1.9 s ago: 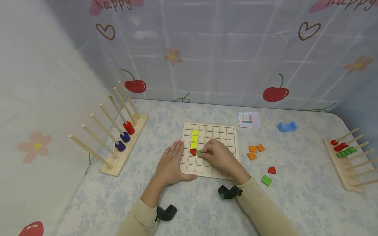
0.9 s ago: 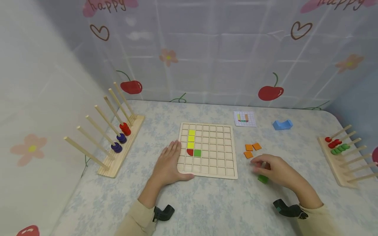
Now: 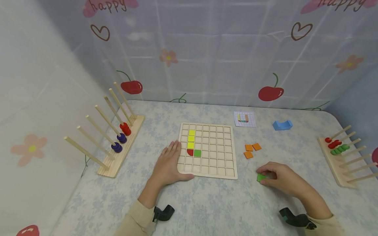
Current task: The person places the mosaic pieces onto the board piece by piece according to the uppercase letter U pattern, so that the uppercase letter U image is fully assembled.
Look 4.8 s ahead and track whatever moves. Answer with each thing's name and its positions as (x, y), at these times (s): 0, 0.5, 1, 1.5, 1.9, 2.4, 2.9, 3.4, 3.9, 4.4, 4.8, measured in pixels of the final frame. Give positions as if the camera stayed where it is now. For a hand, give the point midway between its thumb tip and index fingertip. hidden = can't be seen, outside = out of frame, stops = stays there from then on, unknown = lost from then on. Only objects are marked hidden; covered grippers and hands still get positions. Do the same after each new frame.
green square tile: (262, 178) (258, 175) (242, 161) (220, 155) (209, 151) (205, 153) stops
right hand: (259, 177) (256, 175) (243, 162) (220, 154) (209, 151) (205, 152) (205, 153) (205, 154) (213, 152) (239, 153) (257, 155)

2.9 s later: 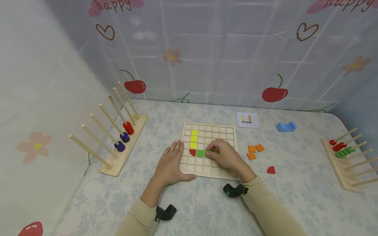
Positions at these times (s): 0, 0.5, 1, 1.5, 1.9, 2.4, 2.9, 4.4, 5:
red quarter-circle tile: (271, 170) (271, 170) (271, 170) (271, 170) (271, 170) (271, 170) (271, 170) (263, 159) (246, 155)
right hand: (207, 153) (207, 155) (216, 152) (242, 154) (260, 157) (270, 163) (270, 168) (260, 162) (244, 157)

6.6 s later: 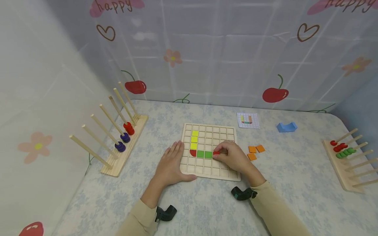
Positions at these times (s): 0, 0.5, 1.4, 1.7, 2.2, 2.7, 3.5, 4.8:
orange square tile: (260, 148) (260, 148) (260, 148) (260, 148) (260, 148) (260, 148) (263, 148) (221, 146)
right hand: (215, 155) (214, 157) (250, 145) (261, 144) (263, 145) (261, 147) (264, 149) (221, 146)

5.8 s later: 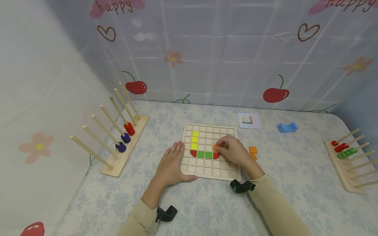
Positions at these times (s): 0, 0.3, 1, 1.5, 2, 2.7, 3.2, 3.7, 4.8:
orange square tile: (253, 150) (253, 150) (253, 150) (253, 150) (253, 149) (256, 147) (238, 143) (222, 142) (217, 142)
right hand: (217, 148) (217, 150) (248, 146) (257, 148) (255, 148) (257, 148) (240, 144) (223, 141) (218, 143)

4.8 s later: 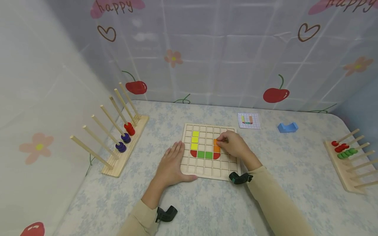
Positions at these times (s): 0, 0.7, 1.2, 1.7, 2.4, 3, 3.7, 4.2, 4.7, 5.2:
orange square tile: (252, 157) (252, 157) (252, 157) (252, 157) (252, 157) (254, 156) (250, 150) (238, 142) (222, 136) (216, 135)
right hand: (218, 143) (237, 144) (252, 149) (256, 152) (255, 155) (257, 155) (253, 150) (240, 142) (224, 134) (219, 134)

